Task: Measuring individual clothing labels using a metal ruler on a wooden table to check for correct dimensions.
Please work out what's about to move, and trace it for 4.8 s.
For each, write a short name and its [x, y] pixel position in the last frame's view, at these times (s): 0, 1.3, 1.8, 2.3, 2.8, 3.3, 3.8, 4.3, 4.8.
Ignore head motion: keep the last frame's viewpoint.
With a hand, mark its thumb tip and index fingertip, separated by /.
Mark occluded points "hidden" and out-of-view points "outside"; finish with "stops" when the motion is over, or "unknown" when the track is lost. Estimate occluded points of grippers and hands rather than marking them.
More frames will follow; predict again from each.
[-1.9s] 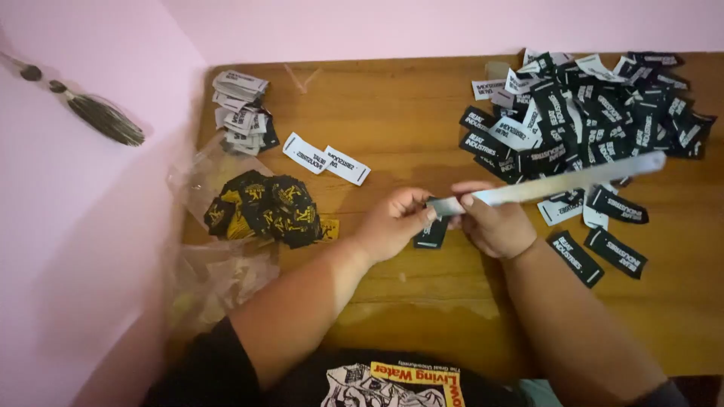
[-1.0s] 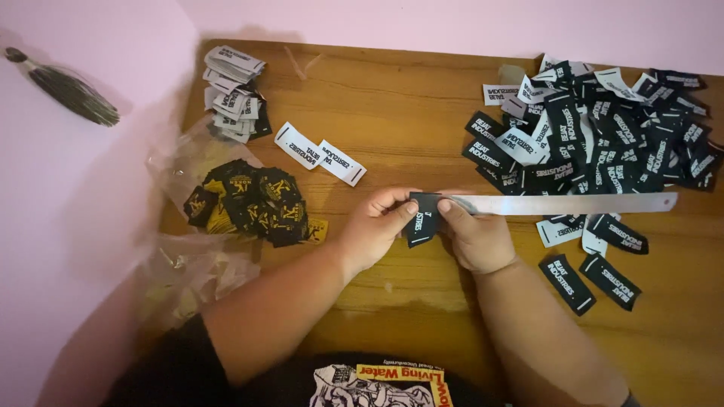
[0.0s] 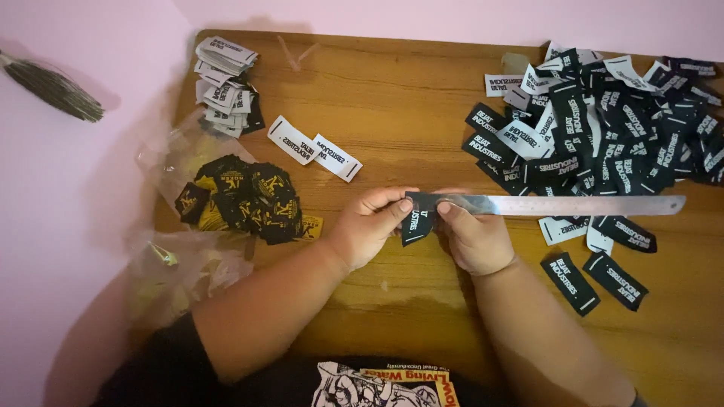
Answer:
metal ruler: [545, 205] [547, 208] [547, 209] [557, 213] [524, 221] [532, 207] stops
black clothing label with white lettering: [419, 219] [418, 221] [419, 221] [417, 227] [403, 211] [426, 208] stops
left hand: [408, 203]/[415, 191] [407, 204]/[413, 190] [408, 205]/[414, 192] [412, 210]/[413, 201] [397, 198]/[384, 179] [404, 201]/[407, 209] [409, 206]/[409, 210] [403, 200]/[406, 208] [404, 197]/[410, 201]
right hand: [427, 207]/[424, 192] [422, 209]/[426, 191] [428, 207]/[428, 195] [421, 218]/[420, 198] [411, 216]/[422, 190] [434, 209]/[432, 190] [435, 211]/[435, 194] [441, 208]/[439, 191] [443, 207]/[441, 195]

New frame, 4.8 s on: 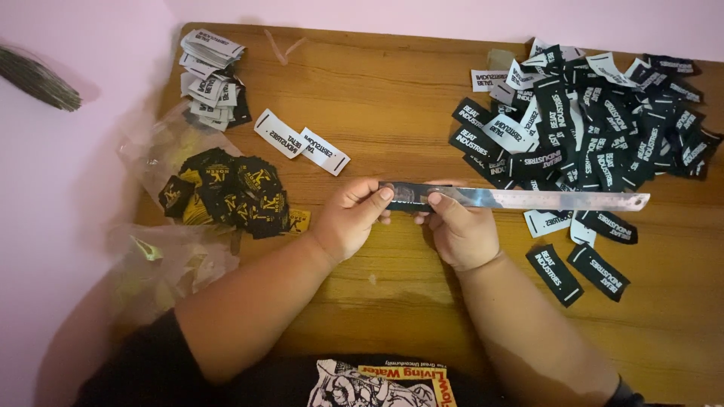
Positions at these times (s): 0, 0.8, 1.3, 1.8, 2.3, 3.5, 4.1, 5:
metal ruler: [514, 199] [517, 200] [517, 200] [517, 201] [514, 201] [511, 202] [511, 201] [549, 210]
left hand: [391, 190]/[396, 194] [386, 192]/[395, 193] [386, 190]/[395, 188] [387, 189]/[397, 193] [385, 188]/[393, 190] [383, 188]/[390, 186] [385, 192]/[394, 179] [390, 195]/[386, 186]

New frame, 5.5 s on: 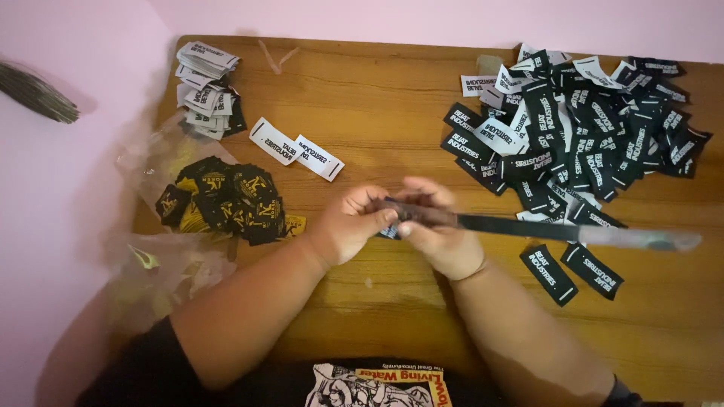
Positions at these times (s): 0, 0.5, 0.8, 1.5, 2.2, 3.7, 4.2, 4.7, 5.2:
metal ruler: [543, 230] [531, 225] [533, 222] [532, 221] [521, 210] [510, 197] [515, 193] [495, 206] [496, 201]
black clothing label with white lettering: [391, 220] [392, 221] [395, 221] [396, 222] [399, 220] [400, 219] [401, 226] [391, 207] [401, 194]
left hand: [398, 214]/[396, 202] [395, 210]/[392, 201] [389, 207]/[388, 200] [390, 207]/[388, 199] [389, 207]/[390, 200] [389, 207]/[391, 198] [391, 215]/[393, 197] [379, 197]/[368, 191] [380, 190]/[367, 194]
right hand: [390, 227]/[402, 180] [402, 205]/[398, 205] [404, 203]/[404, 204] [407, 207]/[403, 198] [406, 214]/[400, 207] [413, 206]/[413, 186] [407, 216]/[407, 198] [399, 205]/[393, 202] [419, 199]/[417, 201]

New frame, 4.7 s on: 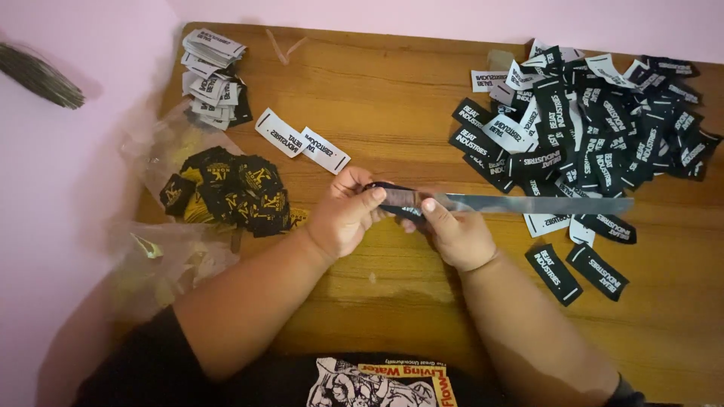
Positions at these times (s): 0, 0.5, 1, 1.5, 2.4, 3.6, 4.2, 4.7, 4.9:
metal ruler: [503, 203] [505, 198] [506, 193] [500, 196] [545, 204] [500, 202] [496, 202] [502, 200] [505, 199]
black clothing label with white lettering: [398, 202] [408, 190] [409, 190] [409, 193] [424, 179] [498, 132] stops
black clothing label with white back: [325, 150] [325, 150] [325, 150] [325, 150] [325, 150] [376, 169] [401, 196] stops
left hand: [386, 192]/[374, 185] [387, 185]/[373, 188] [389, 187]/[376, 183] [385, 187]/[377, 180] [398, 197]/[393, 174] [350, 163]/[360, 161] [390, 200]/[397, 194] [377, 183]/[382, 182] [383, 185]/[386, 185]
right hand: [406, 200]/[400, 197] [426, 194]/[424, 196] [436, 193]/[433, 198] [435, 189]/[433, 199] [445, 185]/[446, 168] [429, 211]/[433, 197] [425, 200]/[416, 177] [424, 197]/[428, 203] [419, 192]/[427, 206]

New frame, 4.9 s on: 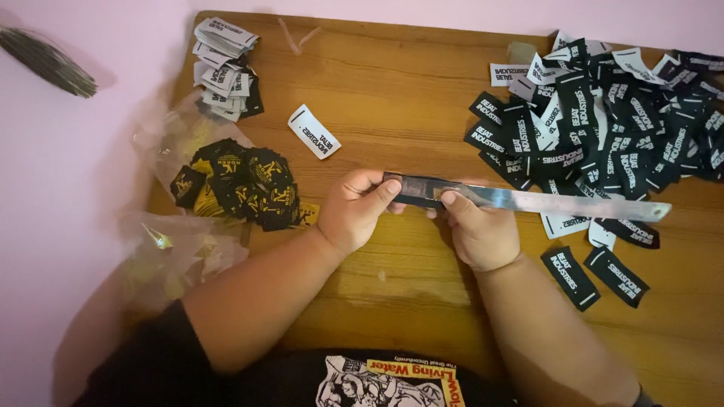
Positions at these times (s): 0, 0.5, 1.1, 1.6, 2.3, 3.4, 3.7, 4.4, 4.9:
metal ruler: [526, 201] [525, 199] [523, 199] [520, 198] [523, 198] [524, 199] [526, 200] [525, 199] [563, 193]
black clothing label with white back: [420, 191] [421, 192] [423, 194] [424, 194] [423, 193] [425, 195] [425, 195] [424, 195] [418, 223]
left hand: [397, 183]/[400, 183] [395, 185]/[400, 185] [395, 183]/[400, 186] [395, 182]/[400, 185] [395, 183]/[401, 185] [395, 183]/[398, 191] [396, 183]/[398, 192] [395, 183]/[397, 191] [420, 225]/[428, 198]
right hand: [435, 193]/[443, 207] [445, 196]/[447, 201] [460, 198]/[455, 192] [463, 196]/[450, 192] [463, 193]/[451, 197] [461, 196]/[455, 187] [461, 196]/[457, 187] [450, 194]/[452, 197] [426, 220]/[422, 210]

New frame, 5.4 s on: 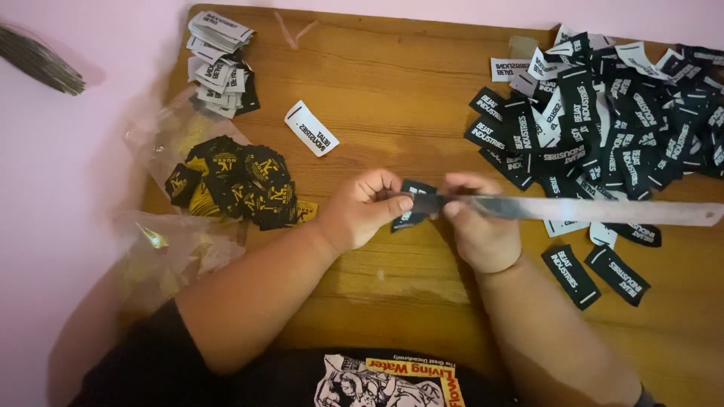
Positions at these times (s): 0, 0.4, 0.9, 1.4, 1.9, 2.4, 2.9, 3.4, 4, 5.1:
metal ruler: [566, 210] [563, 219] [559, 218] [563, 214] [560, 209] [562, 210] [561, 208] [563, 197] [537, 203] [537, 205]
black clothing label with white back: [414, 205] [414, 207] [414, 212] [416, 212] [417, 212] [417, 212] [418, 212] [415, 224] [413, 197] [427, 194]
left hand: [412, 204]/[404, 197] [409, 210]/[404, 204] [407, 199]/[410, 189] [407, 197]/[411, 185] [406, 197]/[413, 185] [407, 198]/[410, 186] [407, 198]/[412, 188] [412, 220]/[416, 201] [404, 195]/[400, 179] [403, 192]/[404, 180]
right hand: [434, 200]/[439, 175] [413, 210]/[418, 195] [428, 201]/[427, 193] [431, 194]/[427, 191] [419, 195]/[422, 190] [432, 198]/[431, 191] [426, 198]/[426, 189] [417, 212]/[419, 201] [431, 208]/[430, 192] [448, 196]/[457, 193]

